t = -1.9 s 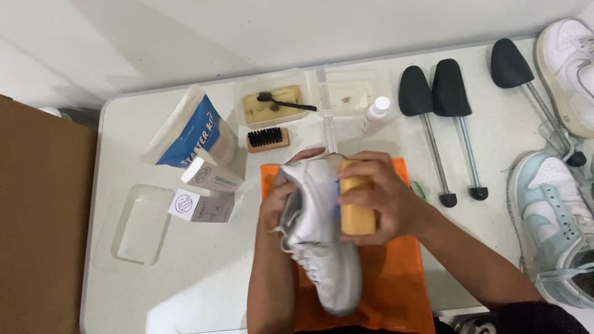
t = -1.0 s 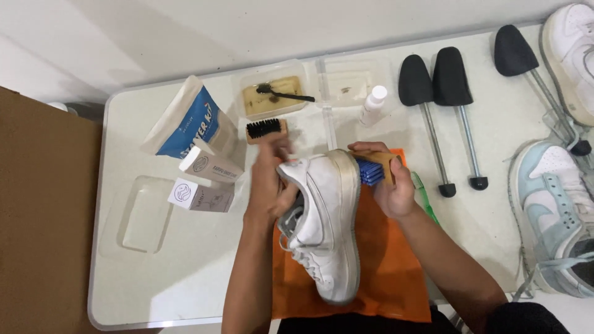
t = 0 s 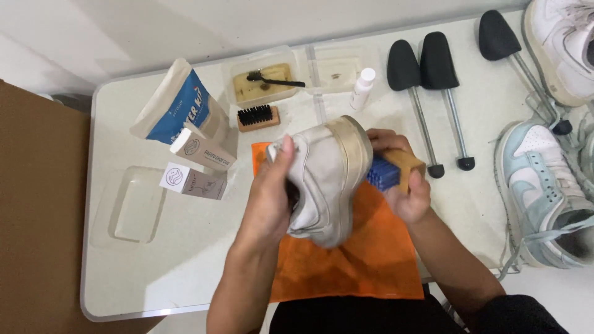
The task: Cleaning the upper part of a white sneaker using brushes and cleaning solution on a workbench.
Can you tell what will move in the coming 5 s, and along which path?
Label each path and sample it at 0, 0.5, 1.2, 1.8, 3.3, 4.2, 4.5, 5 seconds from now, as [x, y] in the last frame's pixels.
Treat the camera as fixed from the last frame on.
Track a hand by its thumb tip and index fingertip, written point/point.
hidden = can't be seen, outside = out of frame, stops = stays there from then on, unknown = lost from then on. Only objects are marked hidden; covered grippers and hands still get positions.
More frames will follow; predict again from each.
white Nike Air sneaker: [322, 181] [332, 176] [325, 174] [330, 173] [315, 156] [310, 144] [319, 154] [317, 188]
wooden brush with blue bristles: [394, 171] [399, 157] [379, 184] [386, 169] [362, 161] [362, 103] [398, 107] [372, 115]
left hand: [300, 125]/[313, 134] [325, 147]/[307, 188] [325, 127]/[304, 165] [320, 137]/[300, 174] [308, 108]/[288, 140] [321, 72]/[310, 95] [303, 76]/[290, 104] [322, 135]/[328, 147]
right hand: [418, 175]/[375, 147] [358, 191]/[369, 183] [365, 232]/[360, 200] [390, 173]/[369, 157] [346, 217]/[346, 163] [329, 146]/[356, 106] [381, 167]/[397, 110] [343, 160]/[348, 129]

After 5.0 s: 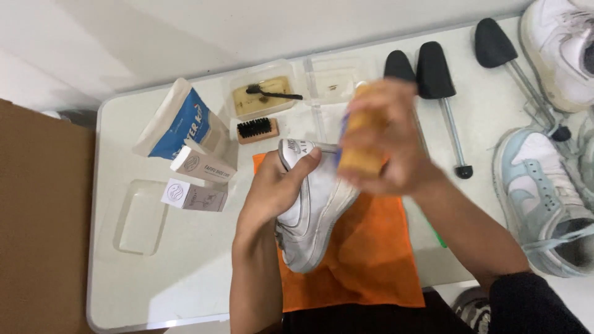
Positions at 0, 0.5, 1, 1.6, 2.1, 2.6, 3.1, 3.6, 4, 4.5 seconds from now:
white Nike Air sneaker: [312, 202] [301, 196] [302, 198] [309, 198] [328, 187] [331, 185] [320, 178] [301, 188] [308, 185] [304, 180]
wooden brush with blue bristles: [362, 133] [343, 162] [350, 151] [353, 135] [375, 141] [387, 185] [381, 155] [350, 182] [363, 175] [391, 165]
left hand: [316, 151]/[323, 162] [313, 138]/[306, 143] [305, 141]/[306, 145] [305, 158]/[307, 168] [330, 179]/[334, 178] [340, 190]/[322, 192] [325, 210]/[298, 211] [289, 202]/[272, 230] [292, 229]/[273, 243] [258, 235]/[256, 235]
right hand: [335, 176]/[340, 146] [322, 208]/[319, 171] [330, 206]/[337, 154] [339, 145]/[337, 121] [362, 141]/[357, 125] [362, 234]/[361, 193] [374, 152]/[370, 135] [345, 193]/[342, 167] [362, 198]/[357, 167] [384, 183]/[384, 159]

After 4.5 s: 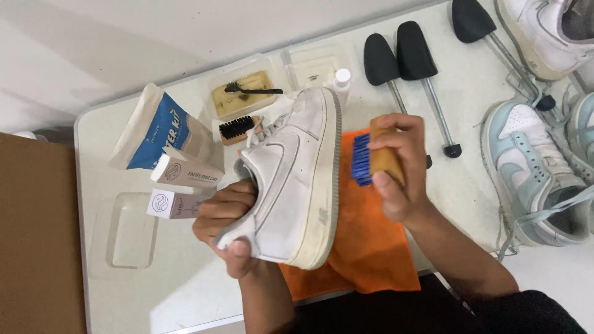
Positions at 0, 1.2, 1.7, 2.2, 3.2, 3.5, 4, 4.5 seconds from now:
white Nike Air sneaker: [291, 181] [297, 180] [314, 185] [305, 185] [282, 180] [278, 180] [282, 178] [289, 186]
wooden brush with blue bristles: [379, 156] [359, 212] [385, 165] [353, 181] [323, 184] [322, 187] [319, 110] [327, 158]
left hand: [246, 244]/[246, 243] [277, 163]/[263, 212] [334, 210]/[318, 177] [309, 151]/[307, 172] [275, 127]/[274, 150] [270, 123]/[271, 143] [266, 127]/[271, 135] [286, 142]/[295, 143]
right hand: [373, 176]/[372, 150] [347, 262]/[352, 208] [387, 220]/[380, 161] [341, 231]/[342, 181] [312, 225]/[313, 195] [310, 220]/[311, 198] [308, 137]/[304, 93] [320, 203]/[299, 162]

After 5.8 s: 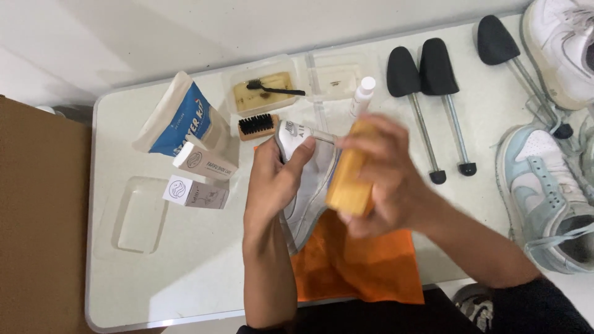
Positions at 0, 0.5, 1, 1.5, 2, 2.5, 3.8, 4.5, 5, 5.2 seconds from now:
white Nike Air sneaker: [309, 184] [306, 178] [304, 182] [307, 183] [312, 178] [315, 171] [301, 167] [313, 181] [306, 186] [303, 187]
wooden brush with blue bristles: [353, 170] [359, 147] [366, 157] [357, 154] [365, 138] [361, 127] [315, 197] [339, 115] [335, 118] [345, 136]
left hand: [311, 141]/[306, 159] [305, 130]/[305, 148] [297, 144]/[298, 157] [307, 142]/[305, 157] [307, 140]/[305, 156] [309, 126]/[307, 140] [299, 118]/[305, 130] [302, 143]/[304, 155] [297, 149]/[295, 162] [294, 152]/[291, 169]
right hand: [337, 220]/[354, 173] [341, 191]/[349, 151] [352, 209]/[353, 170] [344, 197]/[347, 136] [362, 177]/[356, 136] [350, 165]/[355, 128] [311, 226]/[304, 214] [333, 124]/[326, 94] [317, 123]/[324, 97] [340, 147]/[334, 114]

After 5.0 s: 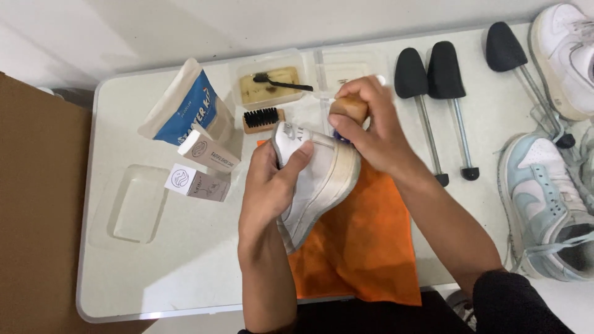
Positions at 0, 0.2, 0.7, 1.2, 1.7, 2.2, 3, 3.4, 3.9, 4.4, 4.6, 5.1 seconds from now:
white Nike Air sneaker: [316, 182] [312, 183] [319, 185] [318, 180] [327, 179] [325, 179] [308, 182] [303, 180] [310, 173] [308, 168] stops
wooden brush with blue bristles: [347, 116] [359, 133] [379, 141] [379, 153] [376, 127] [370, 145] [346, 164] [334, 185] [358, 148] [340, 157] [325, 178] [330, 154]
left hand: [309, 144]/[305, 158] [306, 147]/[301, 164] [313, 150]/[310, 165] [316, 142]/[314, 157] [322, 143]/[320, 156] [328, 140]/[327, 156] [316, 136]/[312, 148] [315, 133]/[309, 147] [312, 120]/[308, 147] [300, 95]/[300, 111] [305, 94]/[300, 104] [302, 89]/[301, 102]
right hand: [329, 120]/[337, 95] [354, 143]/[349, 111] [392, 156]/[382, 119] [371, 187]/[376, 146] [368, 131]/[368, 103] [358, 163]/[358, 129] [336, 210]/[329, 177] [321, 228]/[318, 198] [331, 197]/[355, 157] [321, 186]/[329, 168] [314, 210]/[321, 193] [317, 185]/[316, 168]

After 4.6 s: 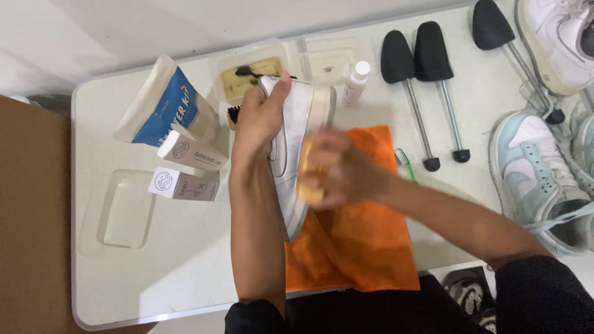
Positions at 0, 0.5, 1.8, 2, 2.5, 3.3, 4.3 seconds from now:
white Nike Air sneaker: [292, 156] [294, 156] [304, 166] [310, 165] [300, 163] [302, 168] [304, 179]
wooden brush with blue bristles: [312, 169] [316, 144] [339, 140] [360, 89] [348, 112] [353, 134] [346, 126]
left hand: [286, 83]/[283, 94] [283, 77]/[284, 91] [309, 104]/[292, 134] [305, 105]/[293, 136] [296, 102]/[277, 137] [300, 122]/[277, 153] [302, 134]/[294, 157]
right hand: [302, 203]/[308, 185] [305, 176]/[302, 159] [320, 187]/[318, 150] [322, 130]/[335, 99] [329, 154]/[335, 119] [340, 186]/[333, 145] [334, 183]/[326, 139]

